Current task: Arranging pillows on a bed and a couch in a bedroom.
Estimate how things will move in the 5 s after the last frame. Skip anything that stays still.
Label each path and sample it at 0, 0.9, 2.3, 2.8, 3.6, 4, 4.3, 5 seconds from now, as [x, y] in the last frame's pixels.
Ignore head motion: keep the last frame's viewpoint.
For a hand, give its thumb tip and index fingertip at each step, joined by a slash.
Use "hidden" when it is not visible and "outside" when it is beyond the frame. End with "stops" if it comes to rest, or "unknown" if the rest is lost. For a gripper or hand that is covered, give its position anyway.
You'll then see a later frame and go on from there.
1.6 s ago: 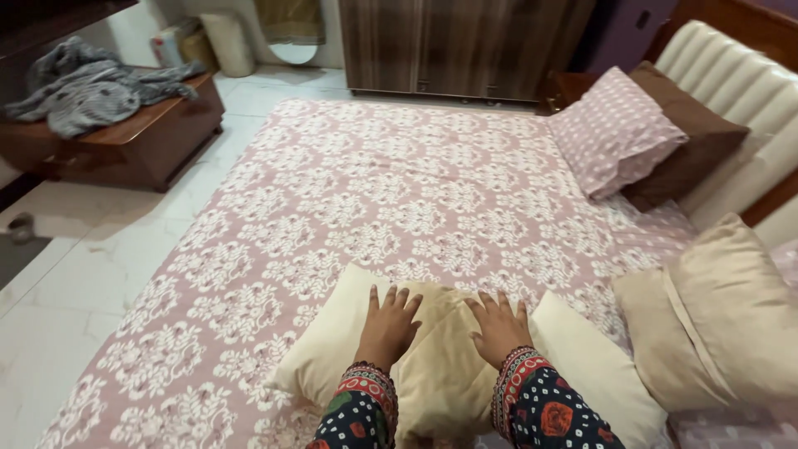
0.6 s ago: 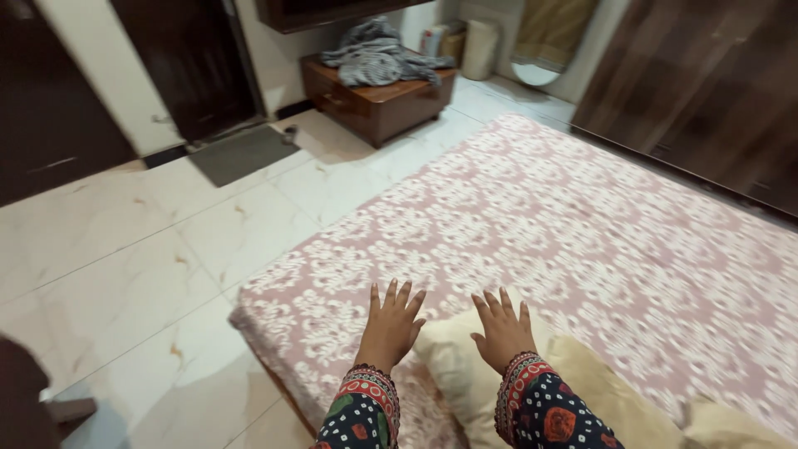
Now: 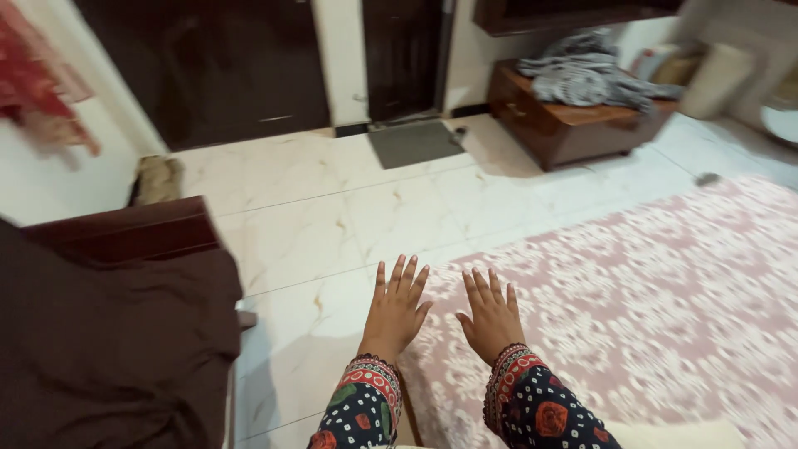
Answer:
left hand: [432, 303]/[427, 267] [224, 242]/[198, 219] [67, 163]/[32, 150] [41, 154]/[2, 147] [13, 175]/outside [52, 190]/[10, 204] [90, 192]/[54, 206] [127, 212]/[98, 229]
right hand: [458, 313]/[468, 272] [246, 238]/[235, 206] [93, 157]/[62, 140] [48, 139]/[10, 128] [8, 170]/outside [42, 179]/[6, 189] [76, 175]/[43, 186] [116, 191]/[89, 203]

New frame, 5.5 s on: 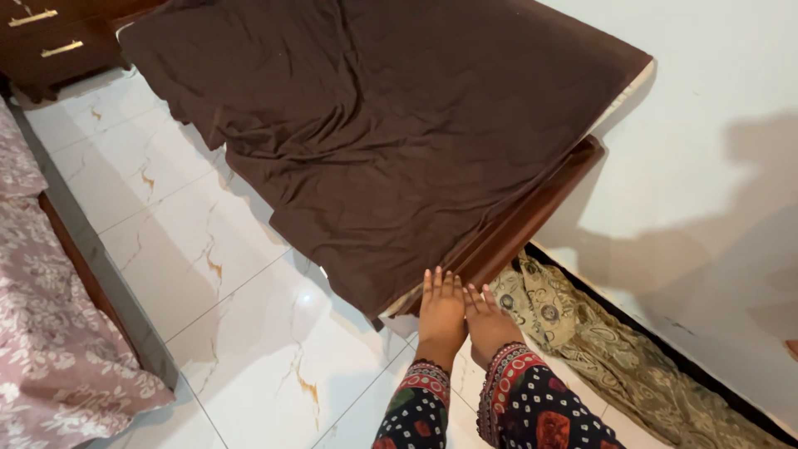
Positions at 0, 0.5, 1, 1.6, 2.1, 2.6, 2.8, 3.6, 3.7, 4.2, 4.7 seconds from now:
left hand: [460, 304]/[455, 274] [455, 306]/[449, 279] [453, 296]/[448, 268] [451, 329]/[448, 299] [442, 326]/[441, 294] [461, 362]/[442, 309] [466, 355]/[439, 295] [461, 297]/[432, 211] [438, 274]/[411, 187] [139, 156]/[86, 70] [25, 70]/outside
right hand: [486, 332]/[468, 290] [484, 343]/[466, 289] [483, 331]/[466, 277] [487, 359]/[465, 306] [478, 363]/[457, 306] [480, 385]/[469, 314] [484, 374]/[477, 298] [488, 298]/[499, 207] [449, 280]/[462, 181] [149, 165]/[160, 74] [26, 75]/outside

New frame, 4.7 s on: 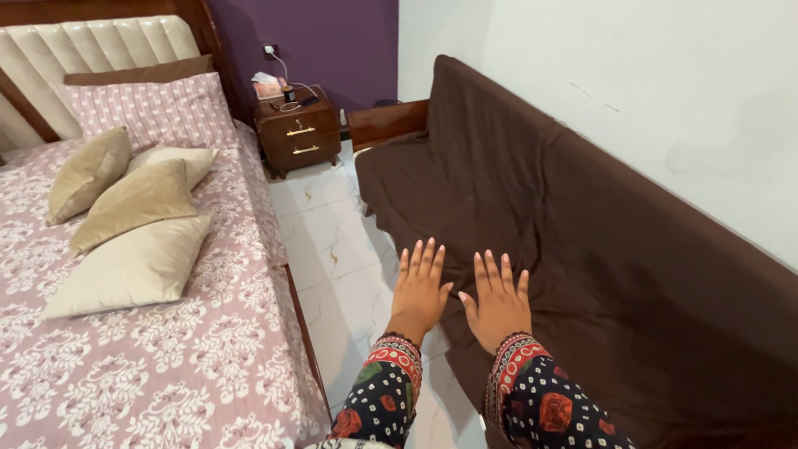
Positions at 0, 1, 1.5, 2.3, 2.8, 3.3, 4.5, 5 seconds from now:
left hand: [451, 284]/[440, 246] [383, 179]/[372, 155] [348, 140]/[340, 120] [338, 100]/[335, 85] [342, 87]/[344, 77] [361, 79]/[367, 70] [398, 72]/[410, 61] [425, 73]/[435, 63]
right hand: [463, 295]/[480, 256] [392, 177]/[399, 153] [355, 142]/[365, 124] [346, 99]/[356, 86] [352, 85]/[366, 76] [368, 75]/[383, 68] [392, 69]/[410, 58] [415, 70]/[435, 59]

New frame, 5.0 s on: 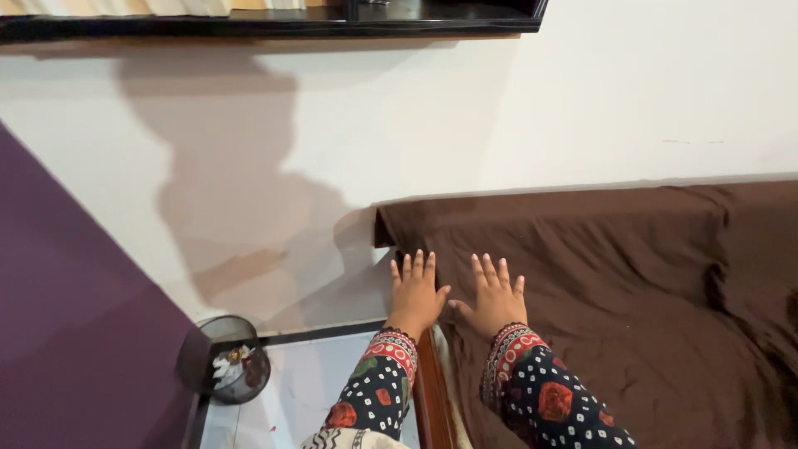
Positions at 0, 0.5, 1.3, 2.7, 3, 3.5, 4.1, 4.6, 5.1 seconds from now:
brown fabric couch cover: [636, 312] [636, 312] [571, 239] [574, 239] [567, 241] [561, 241] [559, 245] [569, 249] [574, 256]
left hand: [448, 288]/[429, 253] [428, 231]/[416, 195] [442, 236]/[435, 207] [448, 253]/[436, 215] [449, 254]/[437, 218] [441, 249]/[429, 217] [449, 254]/[436, 219] [451, 257]/[438, 226] [453, 262]/[441, 239]
right hand: [452, 305]/[477, 255] [423, 249]/[448, 206] [434, 243]/[437, 206] [445, 251]/[443, 210] [446, 256]/[444, 211] [435, 257]/[433, 211] [438, 259]/[440, 217] [444, 262]/[443, 226] [443, 261]/[446, 230]

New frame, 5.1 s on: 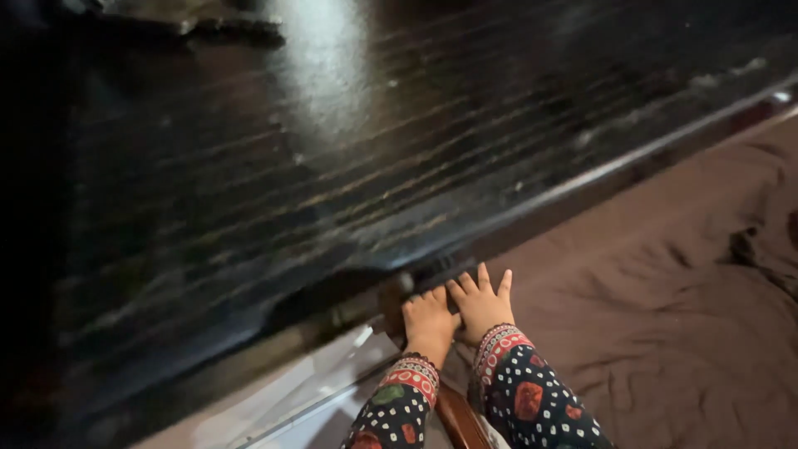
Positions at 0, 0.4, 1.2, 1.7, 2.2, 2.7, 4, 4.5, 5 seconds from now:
brown fabric couch cover: [661, 312] [686, 297] [716, 311] [729, 330] [770, 317] [733, 308] [674, 285] [662, 282] [668, 279]
left hand: [465, 318]/[438, 280] [458, 297]/[429, 254] [478, 252]/[467, 213] [527, 286]/[467, 290] [627, 244]/[600, 199] [586, 313]/[550, 319] [442, 234]/[418, 235] [437, 234]/[415, 238] [433, 222]/[405, 222]
right hand: [456, 333]/[450, 279] [463, 331]/[463, 270] [492, 302]/[503, 279] [553, 363]/[569, 337] [702, 360]/[720, 321] [571, 369]/[588, 343] [460, 270]/[476, 256] [459, 269]/[471, 258] [436, 275]/[445, 266]

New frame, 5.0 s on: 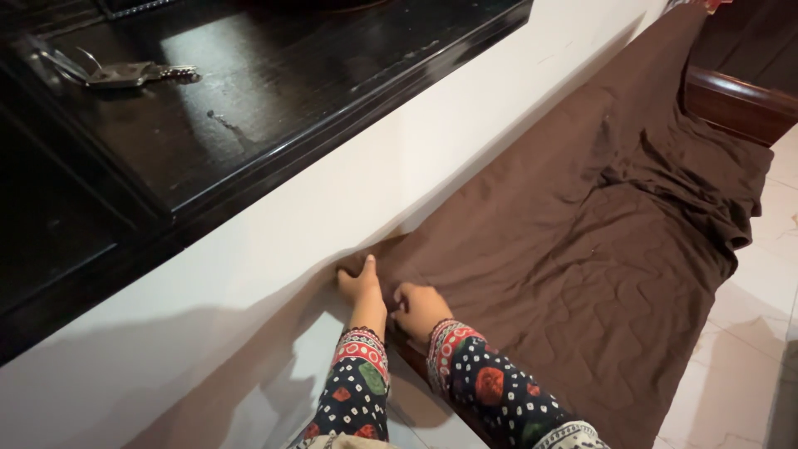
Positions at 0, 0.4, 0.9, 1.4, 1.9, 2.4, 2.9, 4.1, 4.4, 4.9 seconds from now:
brown fabric couch cover: [598, 224] [599, 223] [594, 226] [593, 228] [609, 253] stops
left hand: [370, 257]/[341, 268] [371, 267]/[361, 253] [384, 288]/[380, 271] [435, 282]/[420, 261] [527, 338]/[505, 303] [579, 373]/[558, 339] [586, 388]/[564, 351] [742, 365]/[704, 336] [743, 345]/[702, 320] [727, 260]/[692, 236]
right hand: [394, 314]/[400, 300] [409, 288]/[404, 263] [415, 319]/[403, 293] [439, 360]/[422, 316] [547, 363]/[543, 309] [609, 372]/[599, 318] [625, 399]/[617, 344] [778, 349]/[774, 297] [789, 350]/[783, 288] [779, 285]/[781, 220]

